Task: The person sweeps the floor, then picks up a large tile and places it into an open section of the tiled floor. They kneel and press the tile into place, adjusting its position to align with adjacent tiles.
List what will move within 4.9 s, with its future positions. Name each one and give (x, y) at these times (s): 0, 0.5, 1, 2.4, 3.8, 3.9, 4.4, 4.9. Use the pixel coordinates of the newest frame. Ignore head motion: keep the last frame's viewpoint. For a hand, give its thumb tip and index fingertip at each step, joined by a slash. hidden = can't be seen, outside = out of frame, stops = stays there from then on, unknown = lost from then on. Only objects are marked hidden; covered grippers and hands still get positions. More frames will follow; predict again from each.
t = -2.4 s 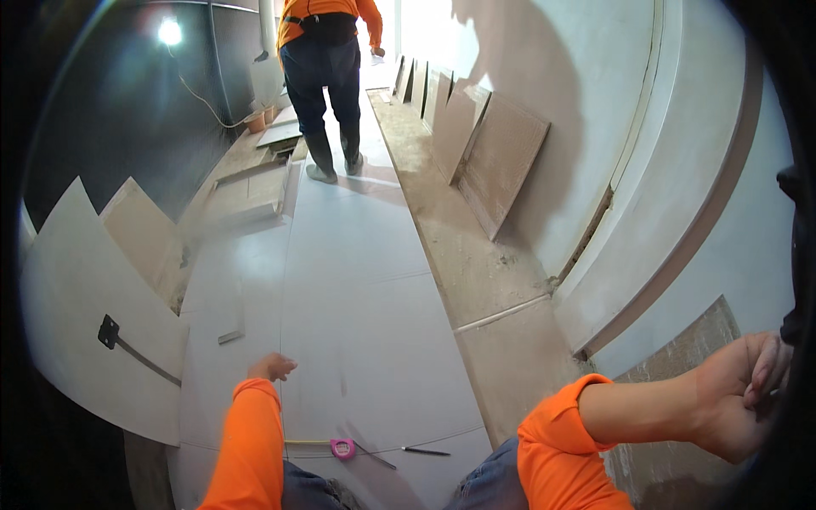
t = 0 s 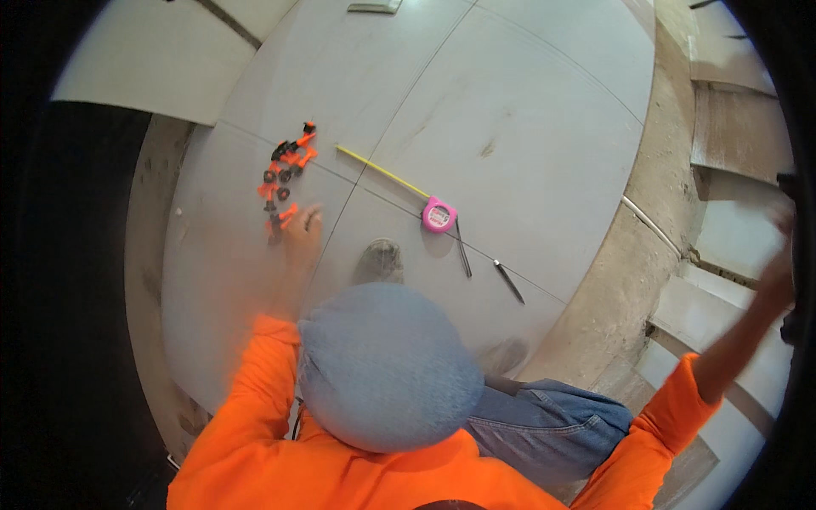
pink tape measure: (439, 215) (449, 206) (383, 174) (300, 122) stops
black pencil: (509, 282) (517, 265) (492, 204) (310, 125) stops
left hand: (319, 214)/(318, 201) (441, 264)/(465, 238) (396, 207)/(411, 184) (332, 240)/(327, 236) (388, 167)/(393, 136) (373, 163)/(377, 135) (308, 286)/(298, 272) (233, 375)/(242, 334)

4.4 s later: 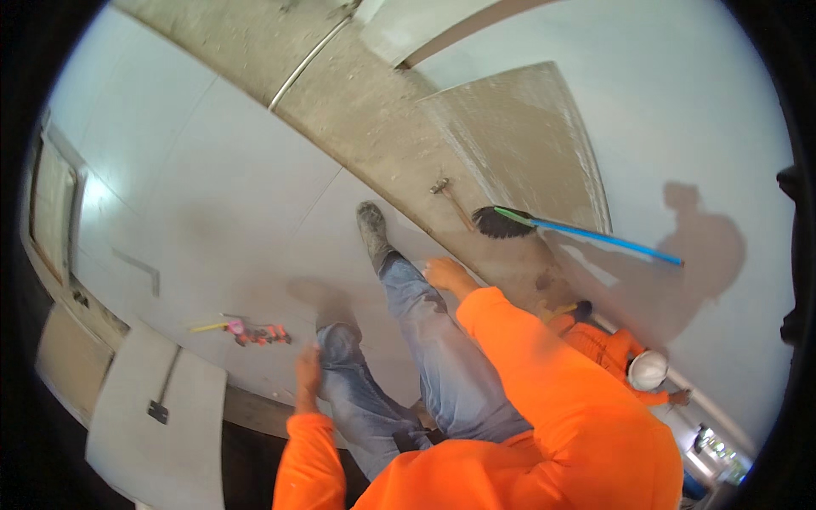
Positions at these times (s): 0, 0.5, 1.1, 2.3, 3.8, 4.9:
blue-handled broom: (574, 231) (574, 231) (574, 231) (574, 231) (574, 231) (586, 268)
left hand: (313, 346)/(312, 344) (306, 391)/(306, 384) (251, 396)/(252, 390) (438, 449)/(437, 446) (471, 498)/(472, 496) (474, 449)/(472, 444)
right hand: (421, 273)/(428, 271) (423, 298)/(420, 303) (565, 288)/(561, 280) (573, 365)/(565, 352) (595, 412)/(586, 407) (641, 280)/(637, 273)

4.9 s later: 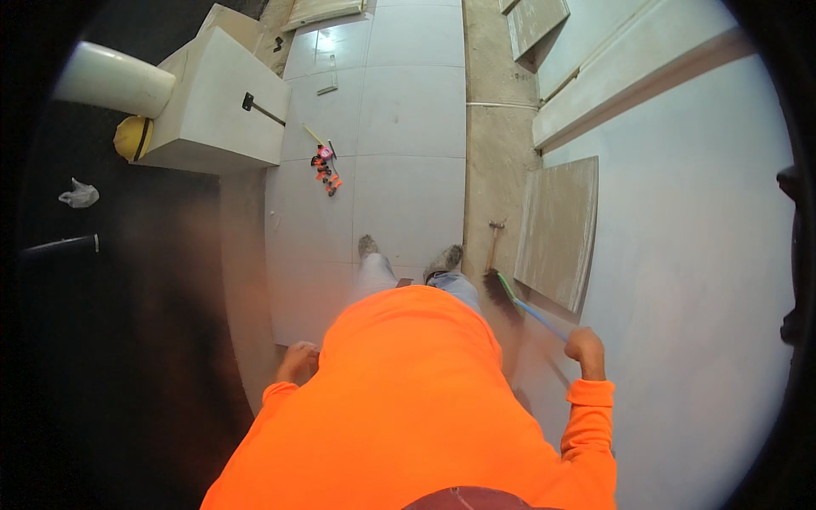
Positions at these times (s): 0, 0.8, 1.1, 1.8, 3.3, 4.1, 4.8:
blue-handled broom: (532, 312) (430, 179) (410, 267) (356, 412) (367, 179) (334, 79) (425, 124)
left hand: (311, 348)/(314, 348) (261, 361)/(263, 362) (237, 308)/(240, 313) (253, 284)/(254, 283) (211, 247)/(215, 245) (246, 271)/(249, 275) (239, 280)/(243, 282)
right hand: (570, 346)/(570, 344) (449, 243)/(453, 238) (428, 342)/(433, 334) (338, 468)/(343, 469) (371, 226)/(381, 233) (356, 126)/(362, 136) (430, 168)/(435, 178)

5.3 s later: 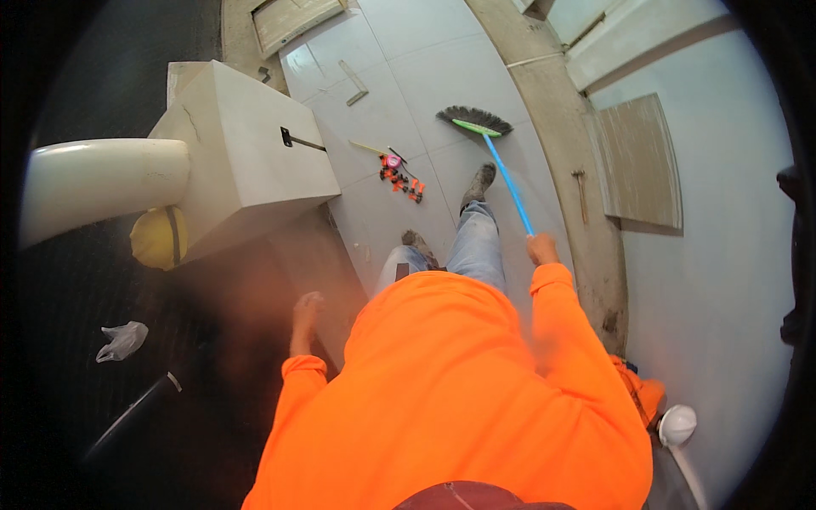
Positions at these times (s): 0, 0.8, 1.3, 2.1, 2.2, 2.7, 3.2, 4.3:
blue-handled broom: (504, 173) (492, 346) (502, 382) (502, 418) (510, 426) (520, 280) (549, 259) (520, 321)
left hand: (318, 296)/(321, 293) (356, 301)/(356, 295) (377, 304)/(376, 297) (369, 290)/(367, 285) (364, 294)/(363, 288) (356, 308)/(353, 303) (309, 361)/(306, 357) (387, 279)/(385, 271)
right hand: (527, 232)/(532, 242) (499, 409)/(502, 408) (494, 447)/(490, 453) (484, 450)/(481, 455) (486, 464)/(480, 470) (507, 320)/(505, 318) (529, 303)/(533, 297) (493, 371)/(496, 363)

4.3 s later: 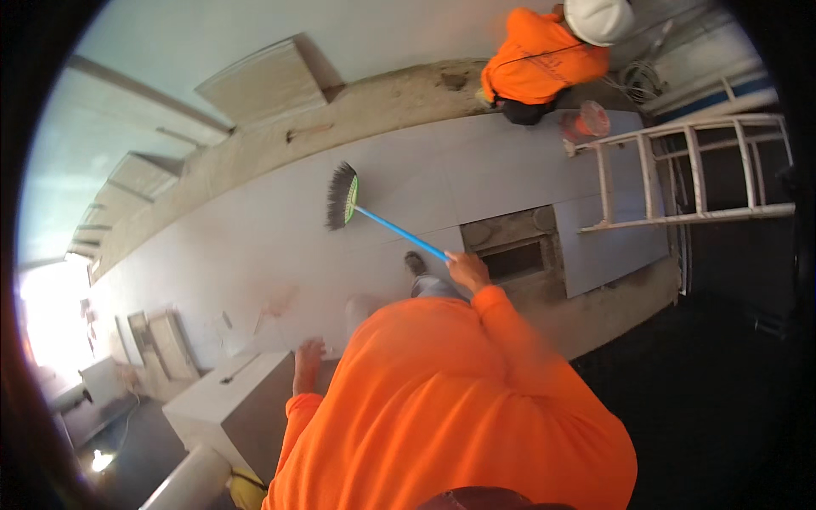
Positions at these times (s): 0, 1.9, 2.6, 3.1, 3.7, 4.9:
blue-handled broom: (393, 228) (355, 195) (513, 255) (483, 298) (483, 293) (448, 280)
left hand: (325, 350)/(324, 347) (267, 372)/(270, 371) (294, 328)/(297, 327) (282, 276)/(285, 274) (307, 287)/(308, 287) (298, 315)/(302, 318)
right hand: (454, 265)/(452, 256) (403, 225)/(407, 218) (496, 310)/(504, 306) (494, 339)/(500, 336) (510, 314)/(515, 313) (459, 265)/(461, 267)

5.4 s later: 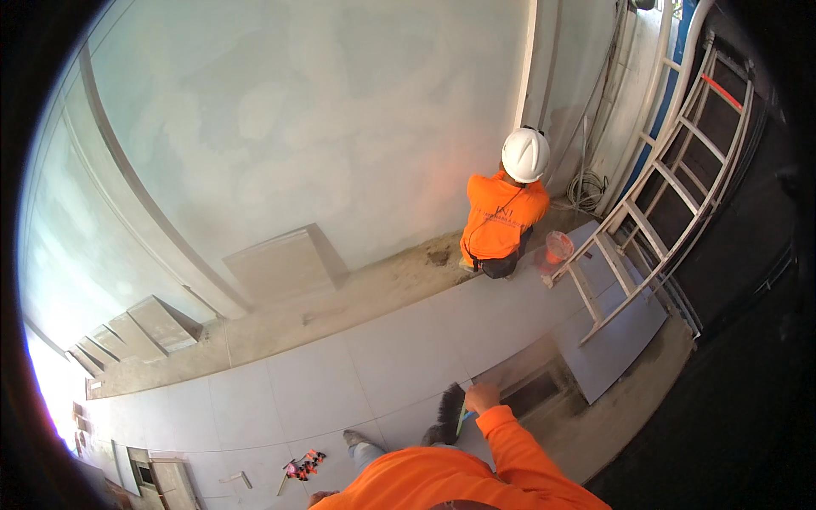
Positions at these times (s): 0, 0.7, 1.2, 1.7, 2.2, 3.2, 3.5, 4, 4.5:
blue-handled broom: (465, 414) (478, 411) (457, 418) (352, 475) outside outside outside outside outside
left hand: (332, 479)/(337, 483) outside outside (368, 496)/(357, 489) (353, 505)/(348, 503) outside outside outside outside
right hand: (473, 400)/(474, 399) (480, 384)/(490, 376) (463, 395)/(472, 388) (381, 473)/(387, 463) (347, 469)/(338, 450) (448, 374)/(453, 374) (405, 398)/(410, 393) (417, 419)/(420, 412) (400, 415)/(405, 408)

